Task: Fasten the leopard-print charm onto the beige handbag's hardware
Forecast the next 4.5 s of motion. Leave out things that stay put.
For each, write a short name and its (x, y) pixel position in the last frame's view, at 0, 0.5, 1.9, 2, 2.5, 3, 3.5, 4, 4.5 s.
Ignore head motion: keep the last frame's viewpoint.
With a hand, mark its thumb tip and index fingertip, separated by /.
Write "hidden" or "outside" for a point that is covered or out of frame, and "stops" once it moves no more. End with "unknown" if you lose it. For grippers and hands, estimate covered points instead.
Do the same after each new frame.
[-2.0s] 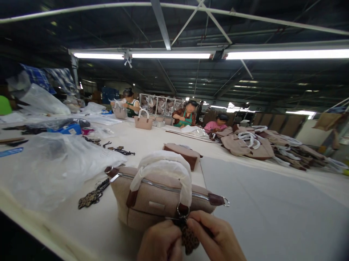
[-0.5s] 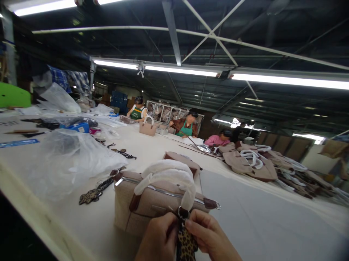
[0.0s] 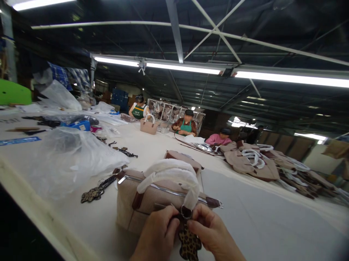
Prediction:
leopard-print charm: (189, 243) (184, 231) (181, 231) (181, 232) (183, 228) (182, 227) (185, 228) (185, 228) (184, 226)
left hand: (176, 219)/(181, 226) (176, 216)/(182, 222) (179, 211)/(181, 216) (179, 211)/(179, 216) (172, 201)/(171, 213) (175, 204)/(175, 212) (174, 209)/(179, 215) (173, 209)/(179, 212) (176, 207)/(182, 202)
right hand: (187, 222)/(194, 224) (182, 217)/(182, 215) (186, 224)/(188, 234) (186, 224)/(188, 234) (192, 216)/(189, 215) (188, 203)/(187, 204) (189, 205)/(190, 209) (189, 206)/(190, 208) (187, 209)/(186, 212)

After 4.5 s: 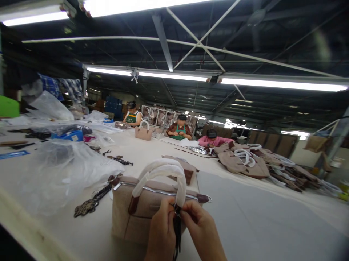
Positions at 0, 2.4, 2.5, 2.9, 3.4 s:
beige handbag with white-wrapped handles: (154, 207) hidden (150, 196) (154, 197) (151, 198)
leopard-print charm: (178, 228) (180, 218) stops

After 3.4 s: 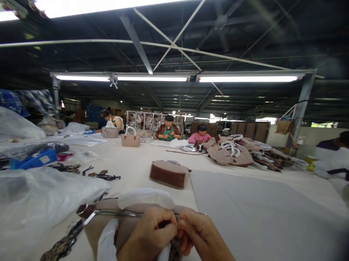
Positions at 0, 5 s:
beige handbag with white-wrapped handles: (134, 228) (128, 203)
left hand: (175, 228)/(178, 242) (137, 169)/(139, 168)
right hand: (178, 219)/(180, 238) (131, 172)/(139, 188)

